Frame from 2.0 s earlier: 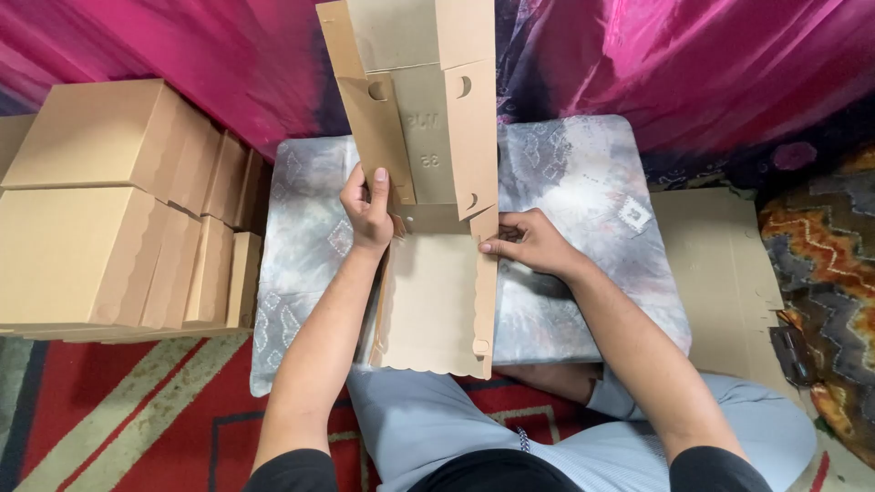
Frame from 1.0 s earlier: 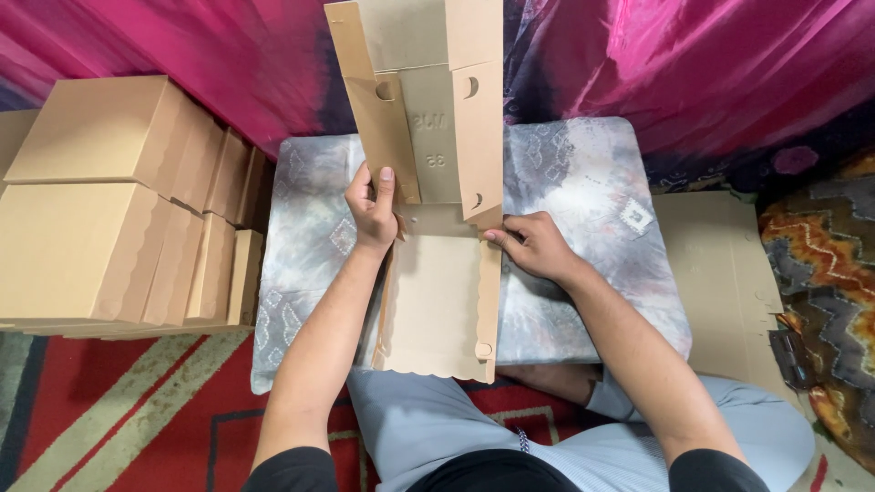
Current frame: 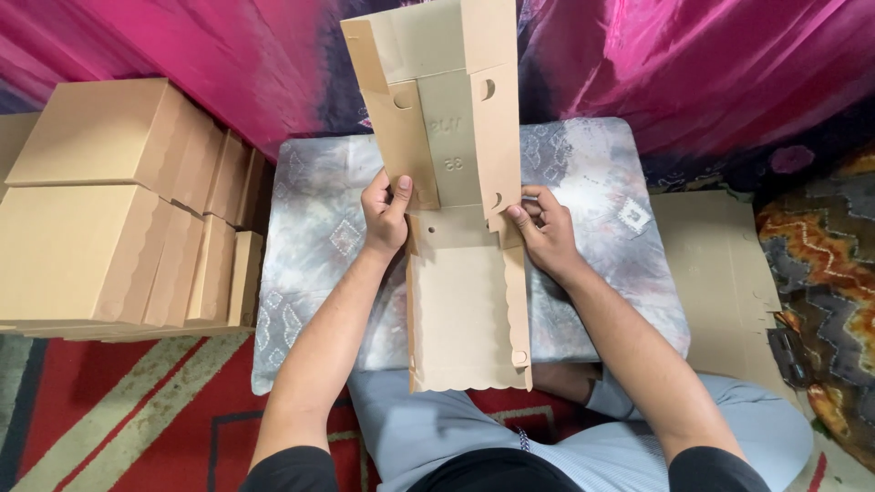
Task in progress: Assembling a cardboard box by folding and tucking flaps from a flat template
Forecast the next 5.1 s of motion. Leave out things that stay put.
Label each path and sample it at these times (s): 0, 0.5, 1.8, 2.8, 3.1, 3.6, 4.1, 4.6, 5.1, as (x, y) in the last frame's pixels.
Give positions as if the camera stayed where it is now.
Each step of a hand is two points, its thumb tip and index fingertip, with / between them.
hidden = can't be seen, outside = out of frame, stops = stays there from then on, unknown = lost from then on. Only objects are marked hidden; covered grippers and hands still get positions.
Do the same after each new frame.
brown cardboard box template: (458, 202) (466, 210) (465, 222) (475, 223) (482, 219) (480, 220) (477, 227) stops
left hand: (403, 175)/(410, 187) (416, 184)/(418, 197) (407, 171)/(414, 179) (424, 168)/(426, 193) (426, 166)/(425, 193) (430, 173)/(424, 201) (424, 170)/(429, 177) stops
right hand: (510, 203)/(509, 198) (521, 197)/(516, 191) (521, 186)/(522, 170) (526, 168)/(523, 163) (541, 163)/(533, 168) (536, 166)/(543, 151) (541, 168)/(533, 173) stops

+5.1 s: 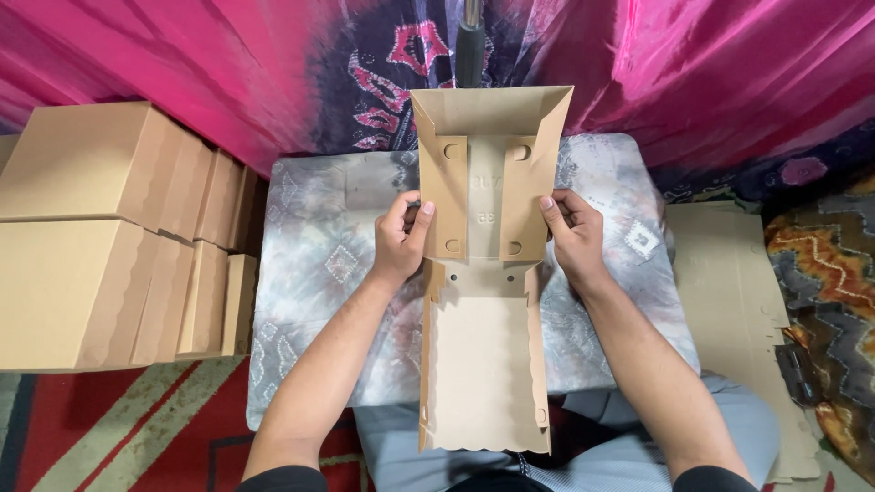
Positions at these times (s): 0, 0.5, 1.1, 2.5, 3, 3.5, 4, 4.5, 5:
brown cardboard box template: (484, 262) (488, 269) (488, 280) (486, 296) (489, 300) (486, 298) (468, 291) (482, 279) (470, 261)
left hand: (429, 203)/(432, 207) (432, 209)/(434, 223) (435, 209)/(425, 237) (430, 206)/(434, 196) (438, 205)/(444, 204) (431, 201)/(437, 209) (407, 197)/(415, 205) (432, 210)/(432, 219) (410, 199)/(418, 212)
right hand: (547, 198)/(539, 200) (555, 195)/(548, 196) (553, 197)/(546, 199) (551, 198)/(541, 198) (555, 194)/(552, 184) (551, 197)/(548, 210) (525, 217)/(529, 231) (542, 208)/(537, 222) (516, 224)/(523, 241)

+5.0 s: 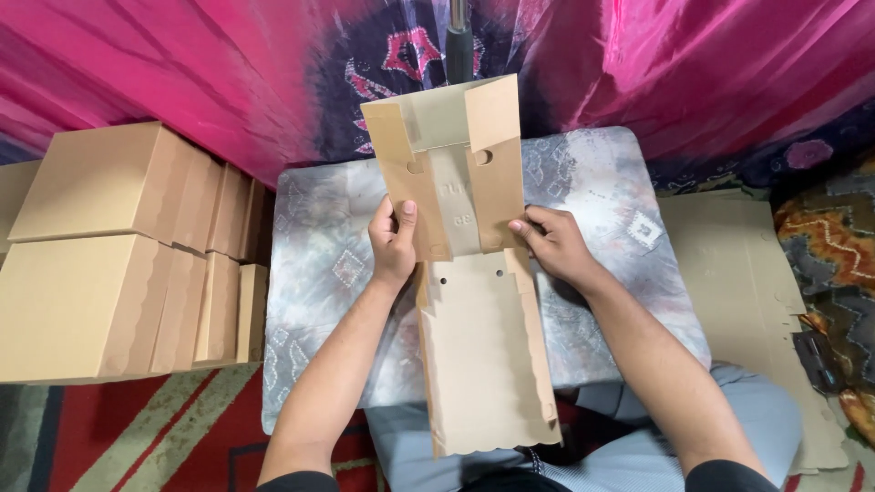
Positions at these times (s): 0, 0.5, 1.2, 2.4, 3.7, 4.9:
brown cardboard box template: (468, 260) (472, 222) (477, 225) (488, 257) (503, 237) (500, 207)
left hand: (406, 202)/(414, 215) (424, 206)/(433, 211) (418, 209)/(425, 214) (419, 208)/(429, 209) (432, 212)/(441, 231) (421, 208)/(435, 216)
right hand: (511, 221)/(520, 238) (521, 207)/(523, 214) (524, 211)/(521, 215) (536, 212)/(533, 215) (552, 219)/(550, 226) (538, 231)/(535, 228)

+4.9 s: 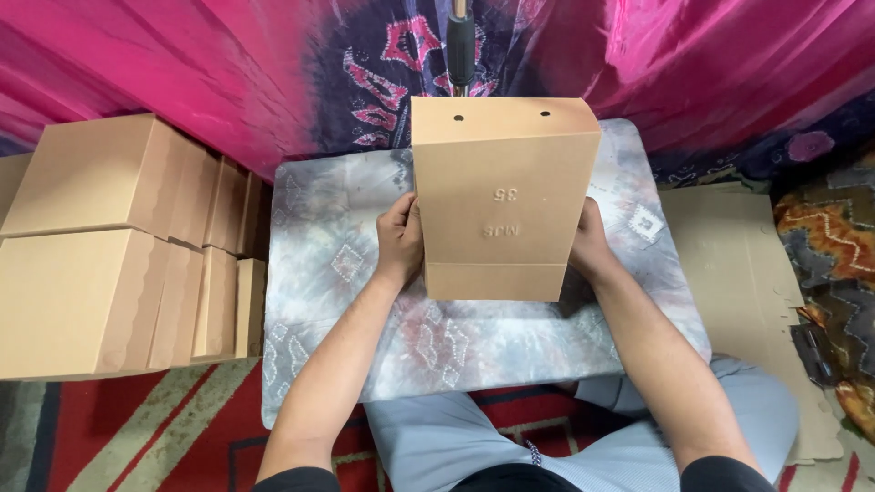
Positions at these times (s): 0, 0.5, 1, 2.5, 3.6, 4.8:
brown cardboard box template: (500, 198) (473, 194) (490, 256) (496, 230) (531, 226) (466, 223)
left hand: (421, 199)/(435, 207) (412, 203)/(423, 210) (434, 211)/(432, 193) (399, 192)/(458, 189) (435, 212)/(438, 215) (390, 182)/(398, 184)
right hand: (538, 222)/(535, 219) (525, 227)/(521, 218) (541, 211)/(541, 188) (607, 159)/(616, 163) (633, 161)/(643, 154) (539, 230)/(535, 210)

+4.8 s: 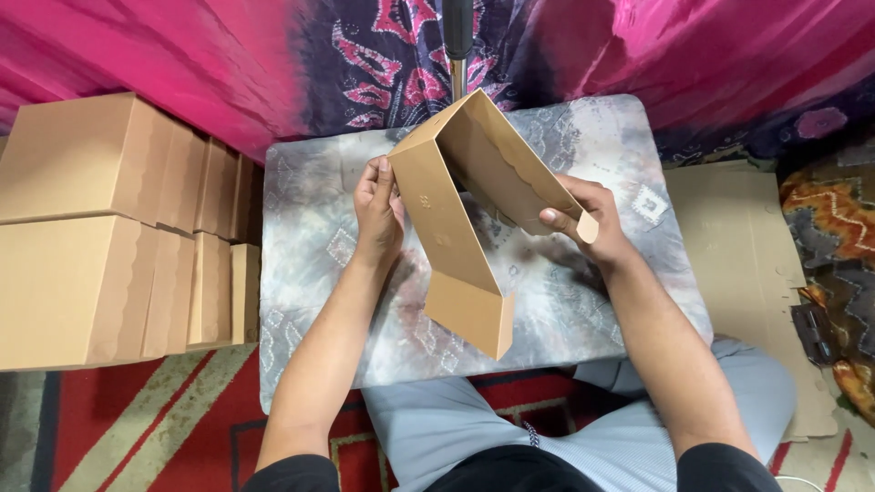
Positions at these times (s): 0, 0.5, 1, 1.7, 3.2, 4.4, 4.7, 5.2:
brown cardboard box template: (465, 205) (498, 213) (513, 229) (499, 224) (480, 251) (474, 252) (482, 258) (487, 273)
left hand: (386, 163)/(394, 164) (421, 174)/(422, 176) (463, 203)/(460, 203) (445, 188)/(445, 185) (440, 188)/(433, 171) (437, 181)/(433, 168) (443, 184)/(444, 180) (445, 187)/(445, 202)
right hand: (540, 212)/(536, 190) (631, 140)/(630, 126) (666, 134)/(643, 113) (561, 196)/(564, 188) (534, 198)/(544, 140) (543, 176)/(548, 145) (554, 165)/(551, 148) (555, 166)/(556, 166)

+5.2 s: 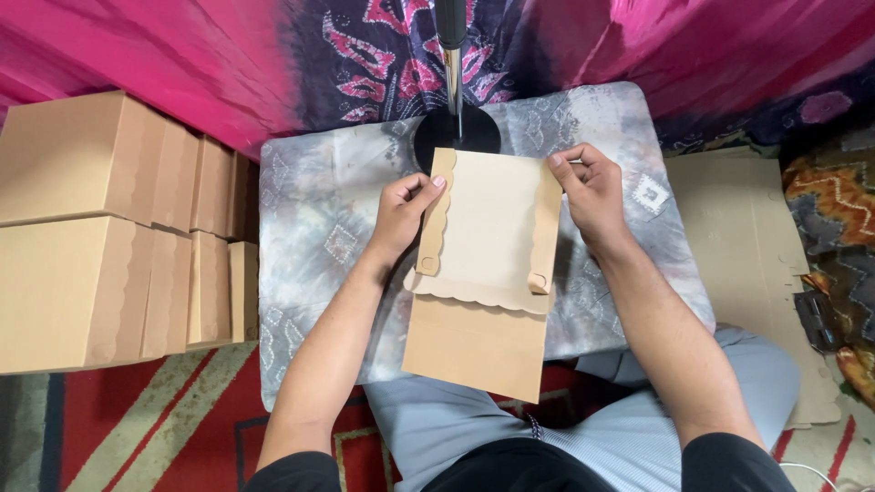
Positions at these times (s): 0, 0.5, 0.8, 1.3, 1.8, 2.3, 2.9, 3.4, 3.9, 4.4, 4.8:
brown cardboard box template: (485, 267) (475, 243) (478, 241) (516, 180) (526, 161) (513, 164) (510, 158) (552, 173) (521, 190) (480, 224) (486, 243)
left hand: (441, 180)/(441, 195) (437, 187)/(434, 190) (431, 181)/(433, 187) (416, 199)/(448, 186) (460, 188)/(444, 176) (448, 173)/(426, 177) (402, 159)/(406, 186) (412, 173)/(404, 152) (405, 183)/(454, 184) (418, 181)/(437, 194) (439, 188)/(432, 207)
right hand: (552, 156)/(553, 157) (550, 155)/(557, 148) (553, 156)/(562, 134) (622, 131)/(626, 121) (639, 131)/(634, 121) (635, 131)/(624, 131) (648, 130)/(634, 130) (663, 125)/(647, 127) (629, 126)/(623, 126) (560, 159)/(557, 150) (549, 166)/(546, 157)

